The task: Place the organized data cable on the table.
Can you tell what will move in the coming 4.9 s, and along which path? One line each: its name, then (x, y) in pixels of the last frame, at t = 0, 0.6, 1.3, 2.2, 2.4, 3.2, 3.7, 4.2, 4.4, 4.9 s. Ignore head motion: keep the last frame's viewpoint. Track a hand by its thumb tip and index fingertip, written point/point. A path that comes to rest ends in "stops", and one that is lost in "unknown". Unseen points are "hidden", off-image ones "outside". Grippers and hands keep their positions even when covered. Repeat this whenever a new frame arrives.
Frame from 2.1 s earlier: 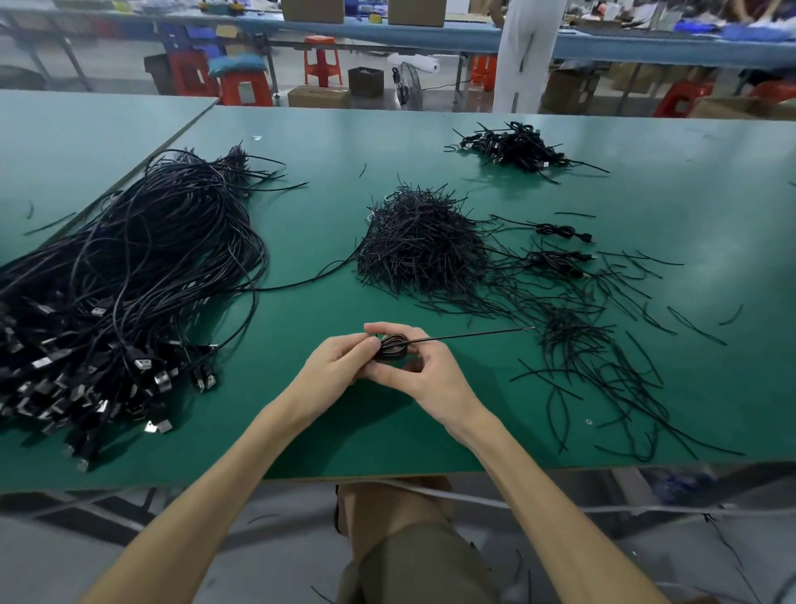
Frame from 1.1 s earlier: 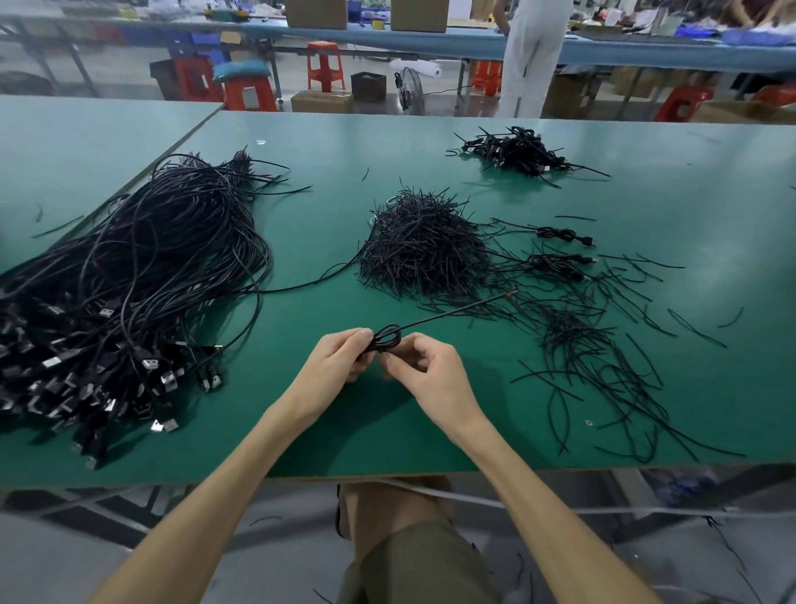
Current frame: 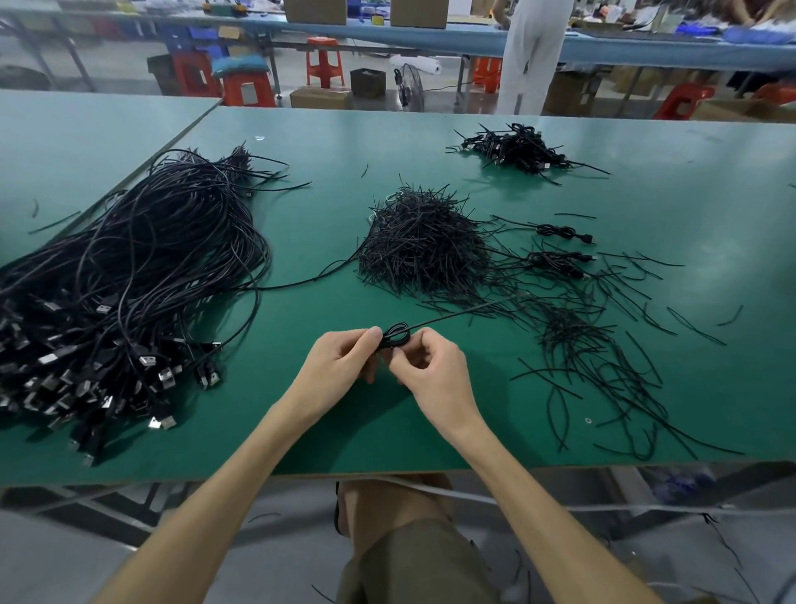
black USB data cable: (392, 338) (377, 358) (381, 367) (406, 349) (402, 348) (387, 363) (405, 351) (401, 357) (394, 356) (390, 345)
left hand: (380, 328)/(372, 373) (352, 361)/(384, 313) (363, 358)/(378, 346) (387, 347)/(404, 335) (391, 344)/(393, 337) (353, 356)/(403, 328) (393, 352)/(370, 348) (378, 348)/(395, 321) (365, 360)/(399, 343) (386, 342)/(362, 361)

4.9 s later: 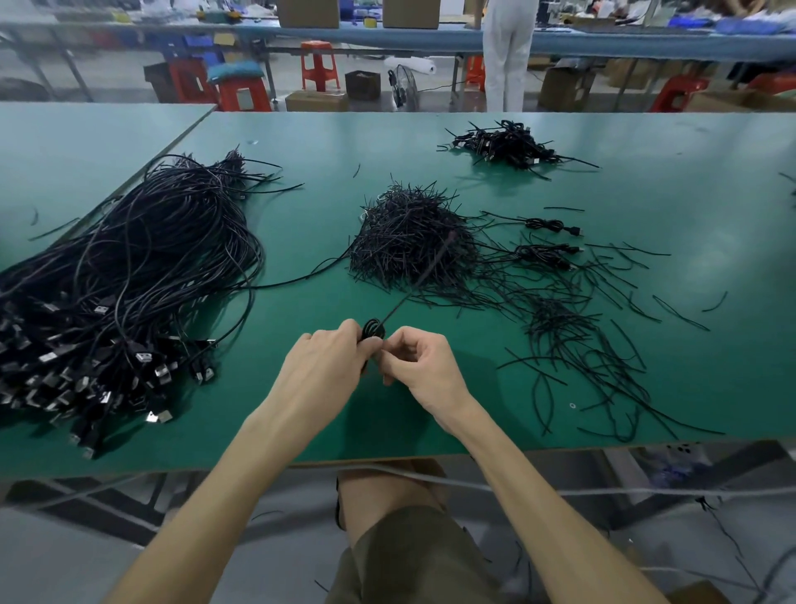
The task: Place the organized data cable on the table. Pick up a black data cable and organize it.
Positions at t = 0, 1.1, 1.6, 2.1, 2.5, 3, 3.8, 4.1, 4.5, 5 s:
black USB data cable: (372, 334) (534, 247) (535, 246) (543, 253) stops
black USB data cable: hidden (246, 297) (253, 300) (349, 309) (365, 340) (361, 350) (369, 368) (354, 367) (348, 378) (364, 374)
left hand: (374, 334)/(352, 354) (235, 332)/(231, 311) (236, 321)/(234, 323) (374, 364)/(379, 357) (350, 333)/(374, 322) (315, 290)/(355, 304) (386, 383)/(393, 403) (365, 360)/(401, 384) (311, 316)/(314, 349) (380, 392)/(383, 408)
right hand: (377, 356)/(383, 363) (530, 248)/(527, 249) (545, 257)/(548, 256) (430, 324)/(411, 284) (399, 357)/(388, 361) (382, 391)/(385, 421) (385, 342)/(390, 397) (369, 366)/(376, 402) (356, 394)/(378, 432) (378, 354)/(407, 399)

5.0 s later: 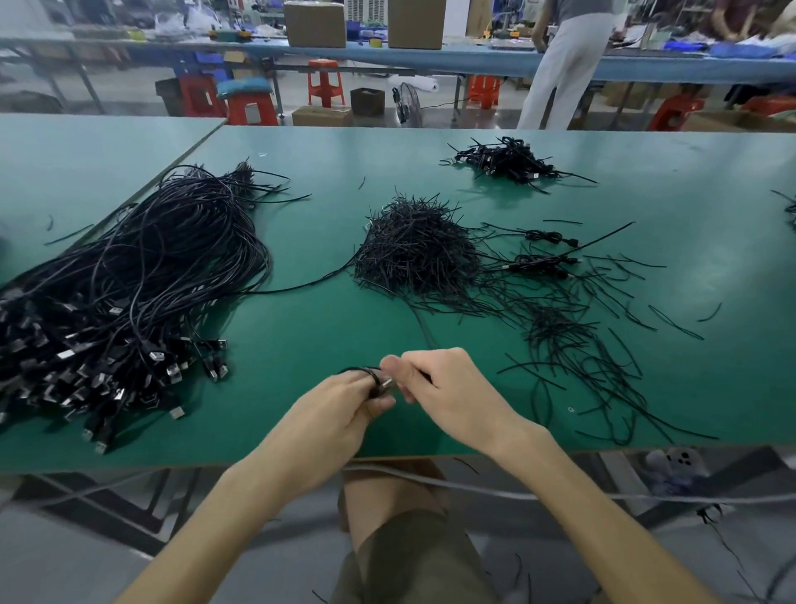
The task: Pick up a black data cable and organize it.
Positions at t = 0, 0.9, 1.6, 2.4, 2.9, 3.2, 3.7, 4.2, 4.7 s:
black USB data cable: (371, 376) (384, 377) (393, 382) (358, 373) (370, 382) (376, 389) (375, 386) (380, 391) (382, 382)
left hand: (386, 394)/(389, 410) (390, 377)/(387, 432) (404, 393)/(389, 434) (348, 340)/(373, 357) (359, 342)/(376, 365) (380, 362)/(394, 388) (381, 392)/(402, 394) (384, 402)/(396, 401) (385, 390)/(380, 391)
right hand: (385, 356)/(412, 401) (381, 388)/(412, 387) (397, 365)/(408, 384) (366, 374)/(371, 402) (358, 403)/(365, 357) (373, 414)/(380, 399) (377, 419)/(392, 416) (368, 419)/(373, 403) (403, 395)/(385, 398)

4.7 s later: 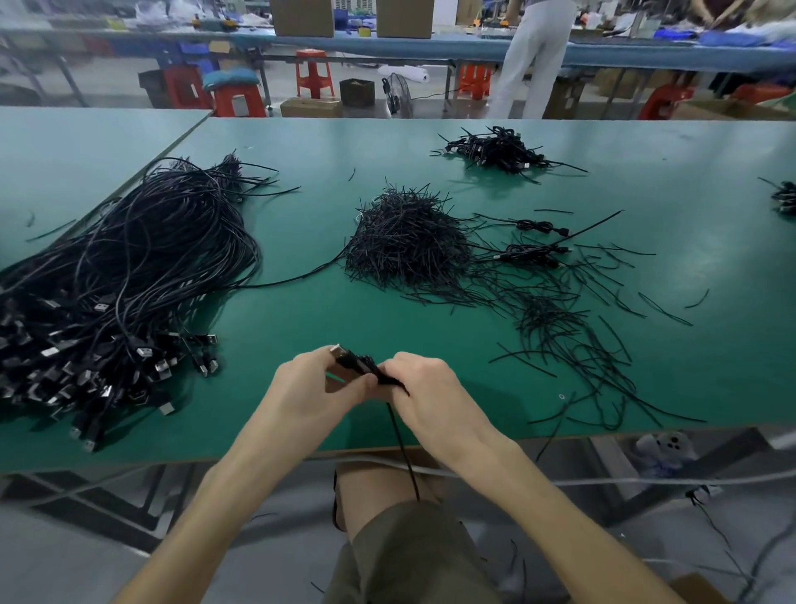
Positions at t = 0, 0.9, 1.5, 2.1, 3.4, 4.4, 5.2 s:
black USB data cable: (373, 371) (381, 342) (349, 295) (353, 297) (380, 308) (369, 321) (368, 324)
black twist tie: hidden hidden (479, 280) (472, 269) (367, 300) (361, 332) (361, 335)
left hand: (376, 378)/(371, 379) (370, 340)/(352, 361) (339, 300)/(350, 328) (343, 301)/(352, 331) (363, 304)/(361, 340) (357, 309)/(377, 335) (354, 319)/(340, 349)
right hand: (394, 383)/(377, 386) (382, 348)/(378, 322) (471, 286)/(481, 280) (477, 268)/(473, 266) (364, 308)/(369, 330) (358, 338)/(359, 319) (360, 341)/(363, 336)

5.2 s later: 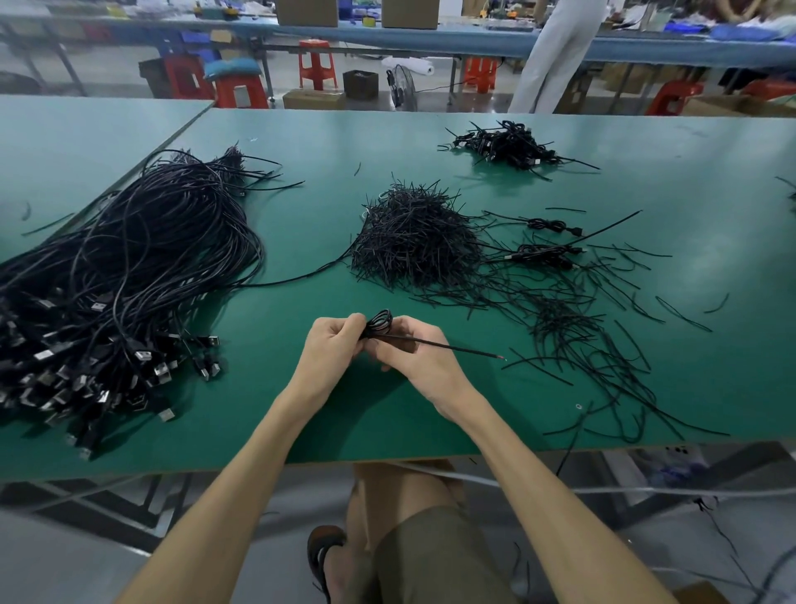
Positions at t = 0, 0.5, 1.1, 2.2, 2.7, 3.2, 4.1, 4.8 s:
black USB data cable: (377, 326) (377, 327) (385, 329) (364, 357) (361, 369) (376, 336) (369, 344) (362, 351)
left hand: (362, 321)/(348, 353) (364, 317)/(353, 355) (373, 323)/(373, 356) (340, 367)/(386, 317) (351, 374)/(368, 338) (372, 343)/(346, 367) (371, 343)/(367, 338) (368, 335)/(358, 323)
right hand: (368, 345)/(371, 338) (376, 345)/(378, 347) (386, 338)/(391, 341) (377, 353)/(377, 356) (371, 362)/(374, 364) (372, 353)/(374, 354) stops

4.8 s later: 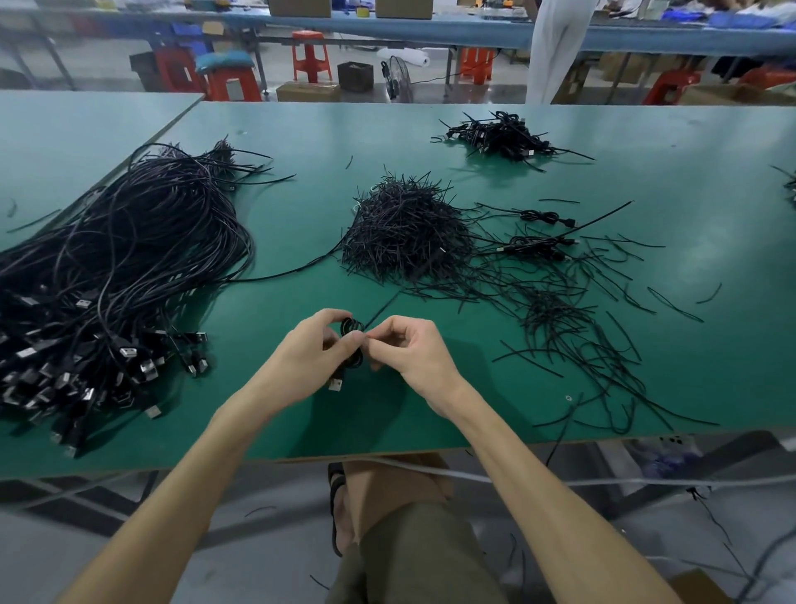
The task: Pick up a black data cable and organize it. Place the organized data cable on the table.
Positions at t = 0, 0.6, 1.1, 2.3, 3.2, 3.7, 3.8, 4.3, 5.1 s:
black USB data cable: (351, 345) (350, 356) (349, 350) (530, 217) (561, 263) stops
black USB data cable: (272, 276) (272, 276) (272, 276) (258, 279) (319, 305) (364, 331) (363, 327) (353, 324) (381, 326)
left hand: (358, 329)/(349, 316) (328, 348)/(336, 348) (353, 349)/(344, 344) (246, 303)/(251, 268) (329, 323)/(346, 320) (351, 312)/(345, 320) (330, 305)/(329, 317) (292, 322)/(291, 337) (322, 282)/(356, 273)
right hand: (363, 343)/(365, 348) (362, 349)/(362, 351) (363, 352)/(365, 351) (532, 223)/(523, 226) (412, 297)/(402, 275) (387, 333)/(387, 346) (400, 326)/(399, 345) (417, 310)/(425, 289) (391, 337)/(383, 359)

